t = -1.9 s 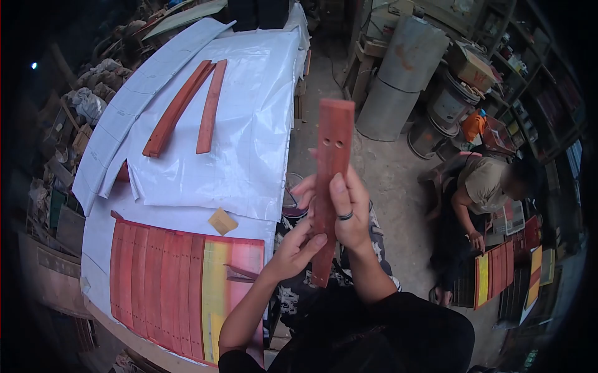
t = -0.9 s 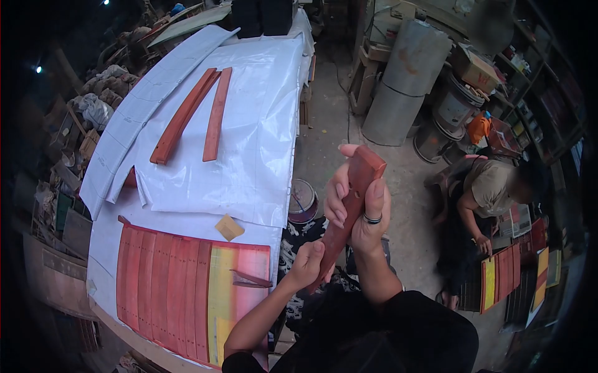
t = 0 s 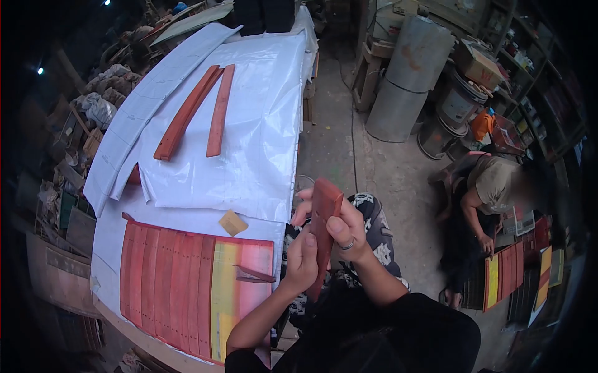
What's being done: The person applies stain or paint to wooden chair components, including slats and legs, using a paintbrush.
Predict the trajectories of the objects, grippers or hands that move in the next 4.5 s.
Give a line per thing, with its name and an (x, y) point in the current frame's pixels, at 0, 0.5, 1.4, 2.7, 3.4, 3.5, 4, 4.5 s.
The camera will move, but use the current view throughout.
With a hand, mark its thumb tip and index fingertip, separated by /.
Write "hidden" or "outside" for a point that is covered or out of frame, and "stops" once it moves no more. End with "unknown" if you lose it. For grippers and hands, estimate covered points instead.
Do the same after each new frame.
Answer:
red-stained wooden slat with drilled holes: (322, 238) (304, 238) (324, 229) (221, 282) (319, 260) (322, 254) (312, 234) (306, 237)
thin blue-handled paintbrush: (303, 196) (303, 196) (303, 196) (303, 196) (303, 196) (303, 196) (306, 196) (331, 190)
left hand: (307, 234)/(326, 240) (302, 249)/(307, 228) (330, 239)/(321, 222) (134, 257)/(155, 253) (296, 230)/(288, 245) (309, 229)/(298, 242) (300, 214)/(295, 222) (292, 214)/(299, 217)
right hand: (335, 221)/(305, 192) (318, 240)/(286, 212) (338, 191)/(312, 215) (276, 303)/(265, 286) (327, 218)/(323, 215) (319, 217)/(318, 215) (311, 213)/(312, 214) (344, 214)/(338, 215)

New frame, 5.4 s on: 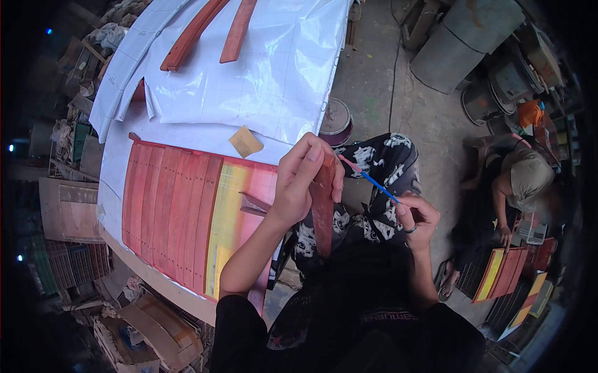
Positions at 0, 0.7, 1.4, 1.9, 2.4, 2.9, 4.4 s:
red-stained wooden slat with drilled holes: (323, 205) (323, 206) (324, 204) (324, 204) (327, 202) (351, 211) (375, 168)
thin blue-handled paintbrush: (373, 182) (370, 186) (368, 186) (364, 180) (361, 182) (417, 170) (465, 181)
left hand: (315, 147)/(330, 162) (318, 150)/(329, 163) (319, 147)/(332, 162) (315, 146)/(332, 163) (312, 143)/(330, 160) (328, 145)/(348, 155) (374, 134)/(377, 117)
right hand: (396, 207)/(396, 200) (393, 211)/(394, 202) (394, 209)/(395, 201) (390, 205)/(391, 197) (389, 207)/(390, 197) (430, 211)/(429, 200) (447, 215)/(447, 206)

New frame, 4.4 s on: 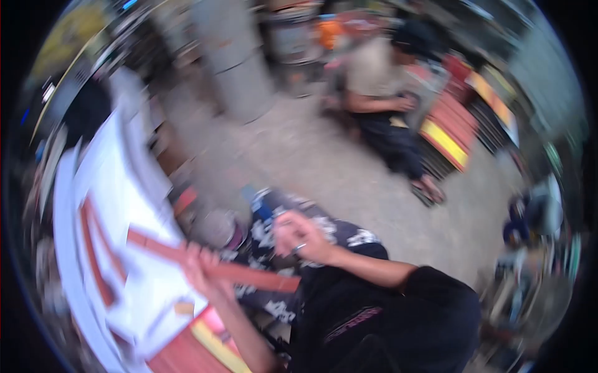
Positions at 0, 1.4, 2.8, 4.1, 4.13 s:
red-stained wooden slat with drilled holes: (215, 268) (183, 219) (143, 236) (123, 292) (123, 292)
thin blue-handled paintbrush: (260, 207) (265, 183) (251, 213) (263, 251) (263, 250)
left hand: (190, 259)/(186, 245) (222, 229)/(209, 217) (143, 243)/(146, 221) (128, 279)/(147, 281) (128, 279)/(145, 280)
right hand: (283, 232)/(277, 228) (269, 210)/(267, 207) (261, 238)/(261, 232) (281, 255)/(283, 247) (281, 254)/(283, 247)

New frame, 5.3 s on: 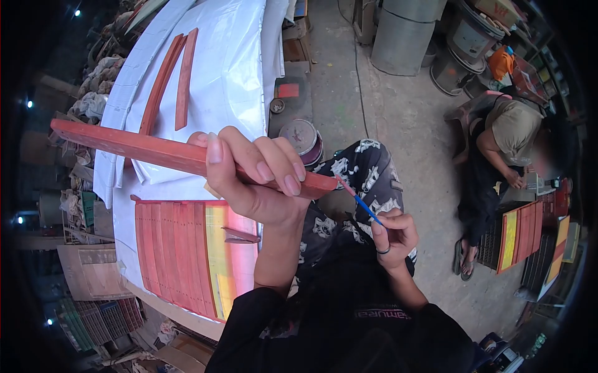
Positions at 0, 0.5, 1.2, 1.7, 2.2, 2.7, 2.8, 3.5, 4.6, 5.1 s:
red-stained wooden slat with drilled holes: (187, 158) (201, 135) (194, 141) (195, 139) (197, 134) (198, 132) (198, 131) (201, 131) (185, 126) (203, 141)
thin blue-handled paintbrush: (362, 203) (372, 186) (346, 210) (346, 209) (348, 210) (346, 213) (345, 213) (347, 208) (375, 183) (365, 149)
left hand: (201, 146)/(238, 173) (217, 124)/(194, 103) (181, 157)/(196, 117) (181, 158)/(201, 115) (182, 161)/(219, 122) (181, 157)/(232, 132) (181, 157)/(229, 131) (183, 159)/(225, 125) (188, 162)/(236, 147) (219, 213)/(256, 187)
right hand: (372, 225)/(381, 220) (377, 216)/(384, 213) (363, 226)/(371, 222) (362, 226)/(370, 222) (365, 228)/(373, 224) (365, 229)/(373, 225) (365, 229)/(373, 225) (365, 224)/(373, 220) (380, 210)/(385, 207) (374, 179)/(378, 179)

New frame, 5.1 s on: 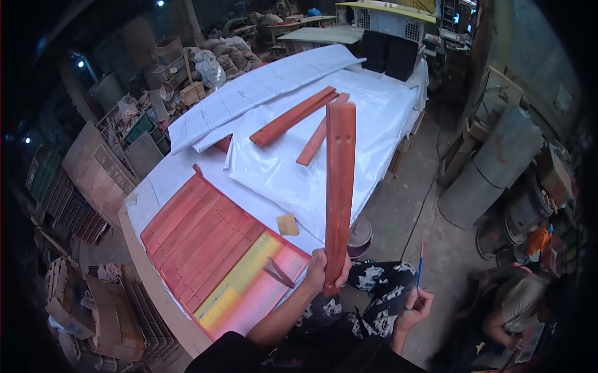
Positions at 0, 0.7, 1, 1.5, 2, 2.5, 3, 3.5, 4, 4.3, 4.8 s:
red-stained wooden slat with drilled holes: (339, 196) (344, 219) (356, 212) (360, 235) (355, 256) (347, 263) (352, 263) (353, 263) (356, 266) (357, 266) (353, 260)
thin blue-handled paintbrush: (420, 268) (409, 262) (413, 261) (428, 271) (396, 286) (368, 305) (366, 304) (367, 304) (372, 303) (365, 308) (388, 305)
left hand: (316, 251)/(348, 251) (316, 275)/(341, 256) (341, 264)/(355, 227) (353, 253)/(371, 224) (353, 268)/(354, 230) (365, 277)/(346, 240) (369, 282)/(350, 239) (369, 278)/(352, 239) (372, 279)/(356, 241) (373, 275)/(359, 242) (360, 274)/(349, 231)
right hand: (413, 290)/(415, 292) (404, 284)/(407, 284) (407, 284)/(410, 283) (419, 293)/(421, 294) (390, 305)/(396, 304) (372, 317)/(379, 316) (371, 315)/(380, 314) (372, 317)/(382, 315) (375, 317)/(382, 315) (374, 318)/(381, 317) (386, 321)/(394, 318)

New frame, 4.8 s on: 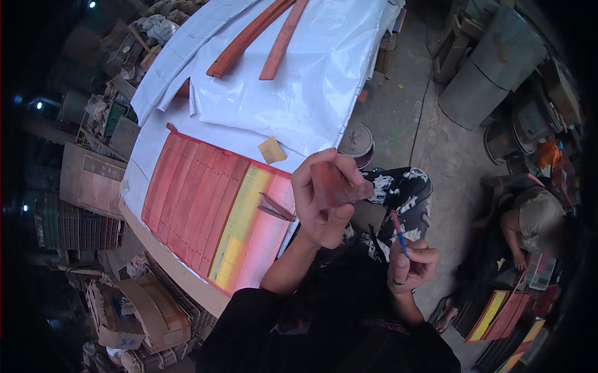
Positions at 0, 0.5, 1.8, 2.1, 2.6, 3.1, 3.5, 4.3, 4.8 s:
red-stained wooden slat with drilled holes: (336, 188) (311, 183) (297, 178) (242, 106) (198, 49) (204, 60) (208, 60) (231, 35) (228, 27)
thin blue-handled paintbrush: (400, 236) (447, 182) (447, 170) (447, 180) (457, 177) (447, 169) (438, 167) (433, 164) (432, 169)
left hand: (350, 208)/(320, 147) (239, 161)/(248, 112) (203, 159)/(205, 139) (182, 163)/(185, 147) (157, 94)/(151, 105) (182, 95)/(170, 107) (186, 98)/(178, 108) (208, 74)/(205, 77) (241, 104)/(232, 92)
right hand: (401, 257)/(409, 253) (449, 216)/(449, 217) (426, 199)/(419, 195) (433, 206)/(426, 204) (444, 200)/(437, 200) (435, 196)/(428, 196) (429, 192)/(422, 193) (424, 192)/(418, 192) (416, 191)/(413, 188)

